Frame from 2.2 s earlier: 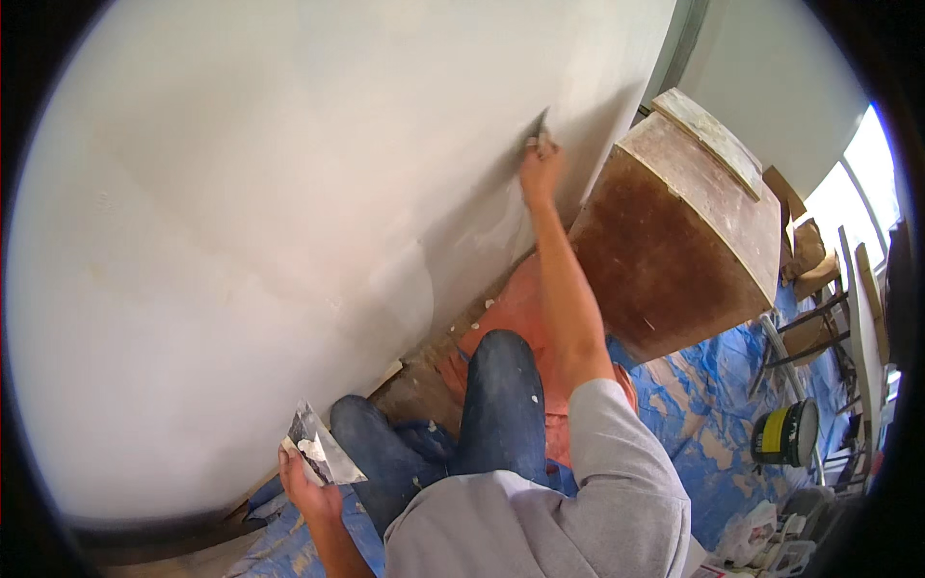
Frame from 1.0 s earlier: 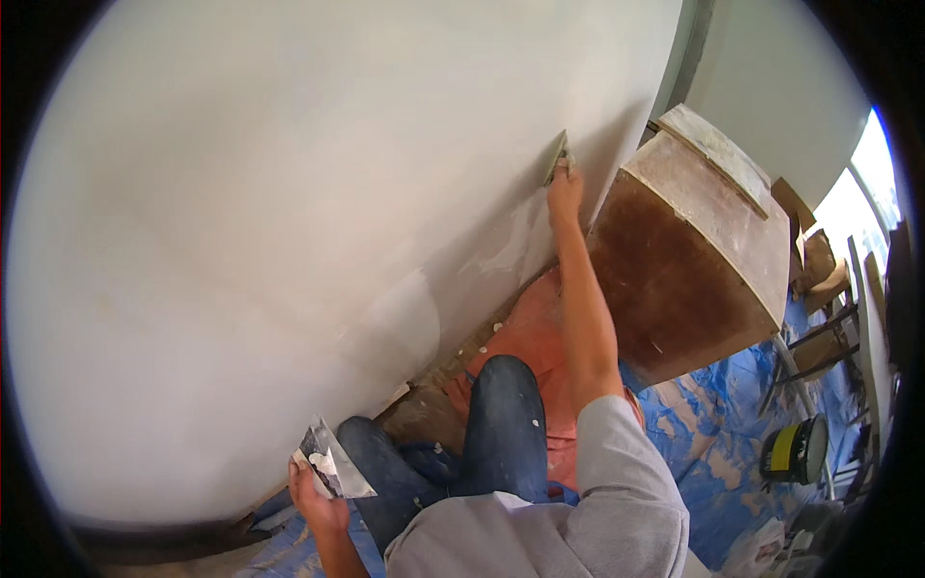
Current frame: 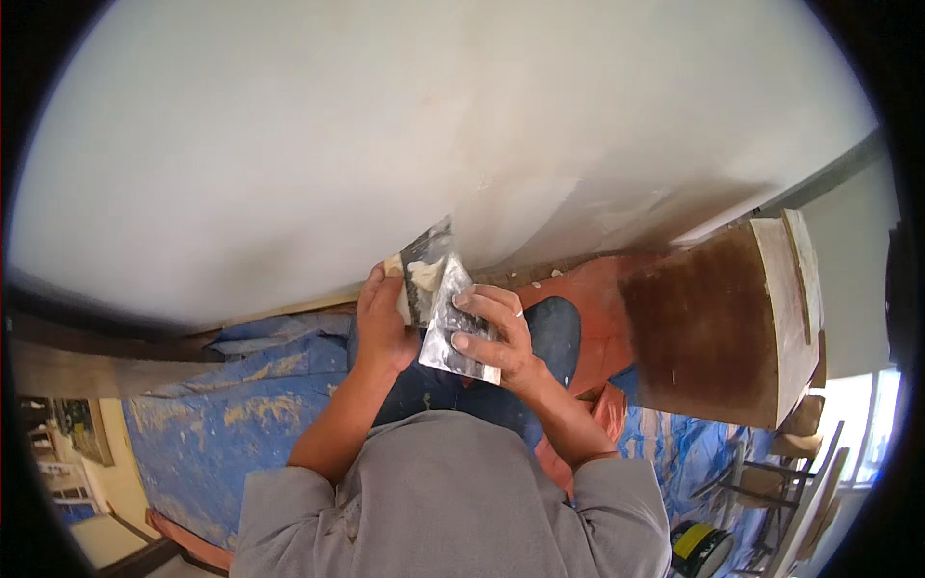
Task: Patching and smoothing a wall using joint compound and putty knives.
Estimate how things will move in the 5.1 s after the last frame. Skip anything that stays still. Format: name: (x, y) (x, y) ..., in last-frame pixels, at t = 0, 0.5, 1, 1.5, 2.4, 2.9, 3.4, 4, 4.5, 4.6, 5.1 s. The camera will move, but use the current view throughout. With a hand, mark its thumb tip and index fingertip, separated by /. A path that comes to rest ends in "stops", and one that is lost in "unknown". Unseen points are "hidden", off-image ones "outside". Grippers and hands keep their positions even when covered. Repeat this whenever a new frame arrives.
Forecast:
metal putty knife with pale grip: (457, 327) (494, 264) (512, 278) (661, 224) (696, 211) (640, 189) (461, 198) (673, 215) (656, 183) (607, 177) (497, 227)
wide metal putty knife with compound on blade: (422, 269) (454, 302) (518, 204) (208, 164) (223, 160) (244, 164) (276, 156) (222, 182) (248, 179) (265, 172) (267, 171)
left hand: (395, 271)/(406, 255) (430, 254)/(438, 248) (506, 186)/(501, 176) (176, 180)/(159, 161) (167, 171)/(192, 128) (185, 171)/(211, 155) (216, 162)/(230, 141) (182, 180)/(197, 161) (217, 174)/(205, 157) (240, 166)/(223, 155) (227, 165)/(231, 152)
right hand: (462, 341)/(458, 326) (525, 295)/(496, 263) (527, 310)/(516, 275) (658, 239)/(656, 230) (692, 214)/(699, 207) (626, 204)/(644, 189) (450, 232)/(467, 193) (671, 222)/(678, 214) (644, 195)/(658, 185) (585, 199)/(612, 179) (506, 258)/(512, 225)

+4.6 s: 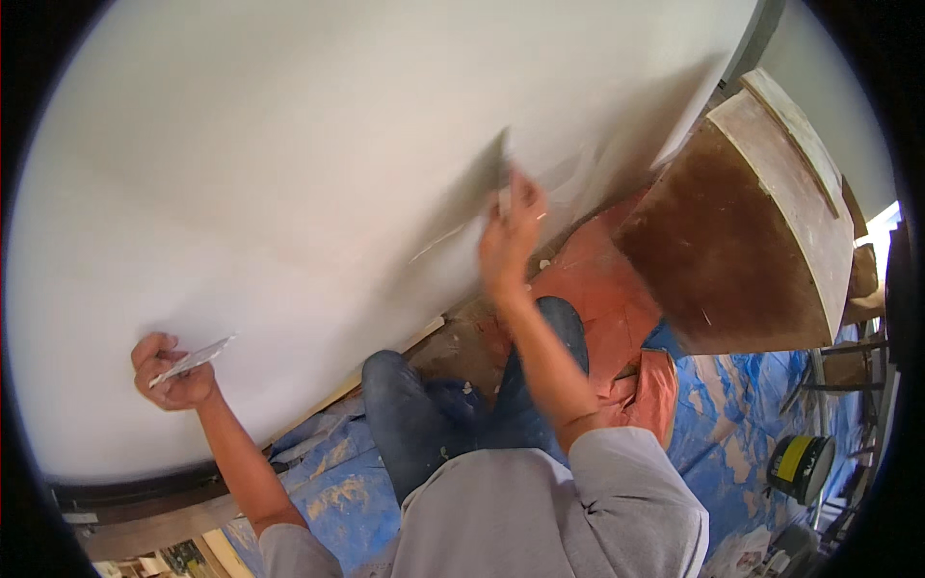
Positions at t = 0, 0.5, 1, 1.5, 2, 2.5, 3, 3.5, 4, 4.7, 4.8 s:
metal putty knife with pale grip: (504, 166) (417, 282) (635, 147) (633, 157) (552, 161) (368, 300) (595, 185) (566, 176) (614, 161) (372, 302) (371, 324)
wide metal putty knife with compound on blade: (191, 361) (193, 358) (183, 368) (176, 366) (182, 369) (197, 353) (191, 366) (176, 376) (180, 367) (196, 353) (200, 350)
left hand: (170, 371)/(159, 365) (163, 373)/(164, 357) (156, 375)/(162, 371) (145, 383)/(155, 372) (157, 378)/(161, 367) (160, 376)/(165, 354) (164, 364)/(170, 365) (142, 394)/(155, 379) (159, 372)/(155, 367) (166, 369)/(167, 351) (168, 368)/(170, 350)
right hand: (495, 202)/(510, 165) (444, 305)/(427, 276) (628, 150)/(634, 139) (626, 165)/(632, 154) (551, 189)/(567, 166) (376, 329)/(365, 293) (592, 198)/(598, 187) (573, 186)/(585, 173) (608, 164)/(611, 156) (375, 331)/(369, 295) (392, 348)/(378, 317)

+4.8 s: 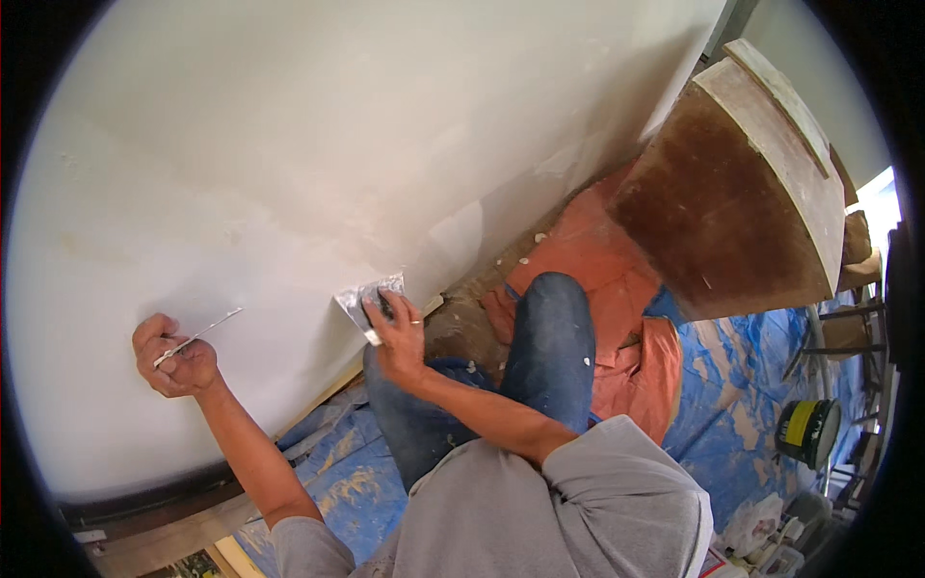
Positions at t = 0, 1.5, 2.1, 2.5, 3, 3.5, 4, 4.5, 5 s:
metal putty knife with pale grip: (370, 303) (578, 160) (381, 295) (452, 279) (329, 195) (405, 400) (673, 151) (819, 127) (807, 110)
wide metal putty knife with compound on blade: (195, 338) (185, 357) (200, 334) (209, 321) (191, 359) (362, 329) (389, 334) (399, 347) (748, 100)
left hand: (163, 359)/(164, 340) (152, 368)/(157, 364) (168, 343)/(166, 335) (169, 336)/(172, 329) (152, 376)/(164, 356) (333, 353)/(347, 337) (355, 333)/(374, 311) (372, 337)/(388, 321) (722, 74)/(719, 77)
right hand: (393, 328)/(377, 295) (569, 166)/(576, 149) (384, 318)/(384, 289) (451, 277)/(451, 275) (309, 224)/(334, 196) (428, 400)/(403, 383) (699, 197)/(693, 166) (828, 142)/(826, 127) (822, 130)/(815, 115)

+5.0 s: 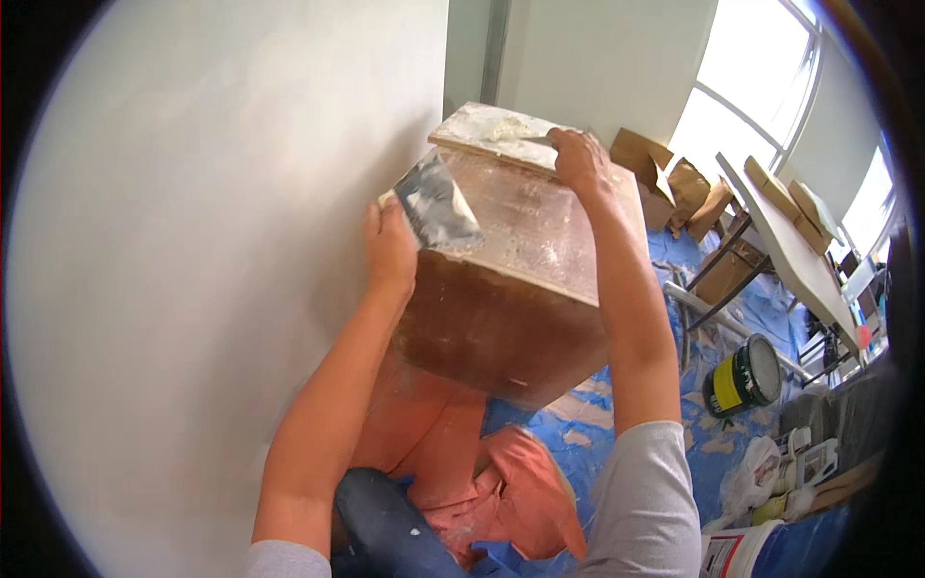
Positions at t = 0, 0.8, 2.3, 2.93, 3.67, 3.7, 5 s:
metal putty knife with pale grip: (538, 140) (494, 135) (309, 473) (272, 576) (321, 426) (322, 417) (351, 388)
wide metal putty knife with compound on blade: (434, 204) (450, 189) (292, 455) (276, 571) outside outside outside
left hand: (385, 202)/(394, 202) (418, 187)/(419, 194) (279, 467)/(291, 455) (244, 555)/(251, 548) (147, 571)/(155, 567) (146, 569)/(153, 566) (149, 576)/outside
right hand: (564, 147)/(550, 137) (515, 135)/(502, 133) (350, 477)/(310, 471) (305, 572)/outside (338, 434)/(322, 413) (339, 426)/(323, 405) (358, 386)/(363, 379)

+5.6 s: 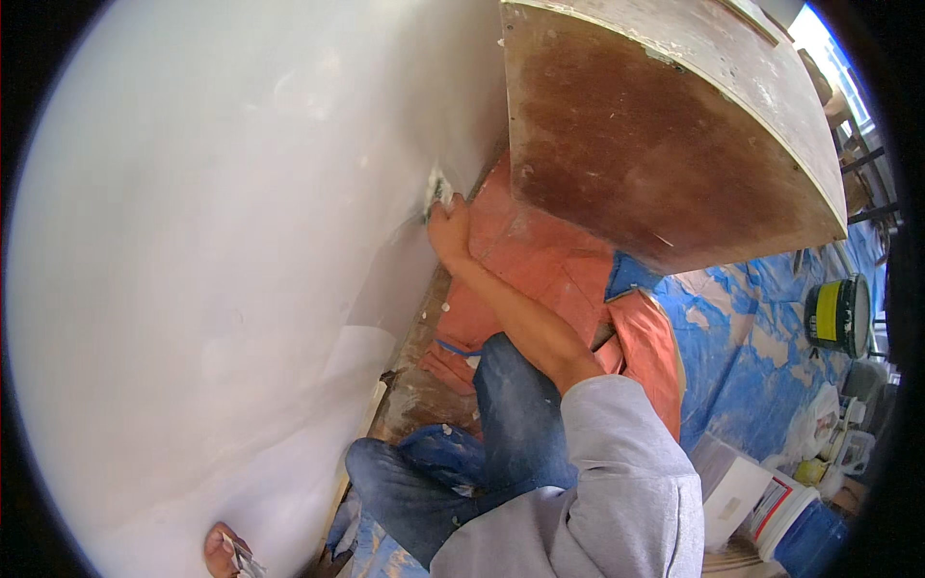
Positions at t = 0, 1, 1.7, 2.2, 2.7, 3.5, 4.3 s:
metal putty knife with pale grip: (438, 192) (444, 192) (459, 244) (451, 237) (460, 251) stops
left hand: (214, 520)/(217, 526) (218, 530)/(223, 536) (224, 537)/(230, 547) stops
right hand: (436, 206)/(440, 203) (449, 203)/(453, 196) (464, 241)/(459, 236) (458, 238)/(454, 235) (459, 249)/(458, 243) (458, 240)/(453, 233) (457, 248)/(453, 241)

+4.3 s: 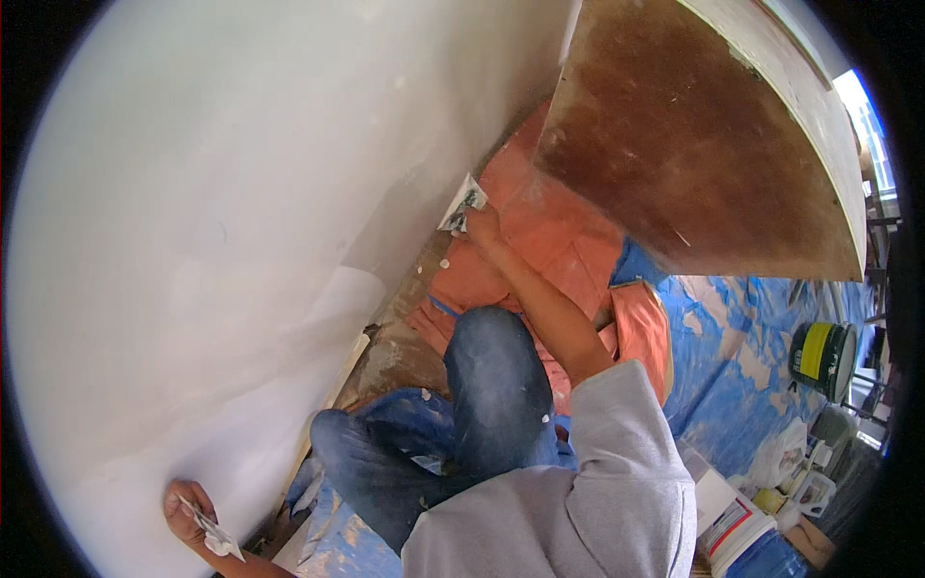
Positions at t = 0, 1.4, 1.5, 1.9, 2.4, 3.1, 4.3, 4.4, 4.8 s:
metal putty knife with pale grip: (462, 207) (460, 214) (456, 215) (460, 206) (466, 210) (394, 184) (319, 484) (321, 492) (370, 355)
wide metal putty knife with compound on blade: (212, 530) (213, 531) (212, 533) (215, 529) (216, 529) (220, 524) (325, 470) (322, 477) (272, 498)
left hand: (185, 504)/(192, 506) (180, 500)/(191, 509) (180, 502)/(190, 510) (187, 505)/(194, 506) (187, 505)/(196, 508) (186, 494)/(196, 501) (282, 456)/(292, 441) (279, 458)/(290, 442) (227, 481)/(234, 467)
right hand: (462, 205)/(459, 197) (461, 210)/(454, 205) (460, 209)/(452, 205) (459, 203)/(457, 194) (463, 201)/(459, 197) (398, 210)/(403, 185) (367, 490)/(328, 508) (364, 503)/(333, 518) (396, 363)/(364, 355)

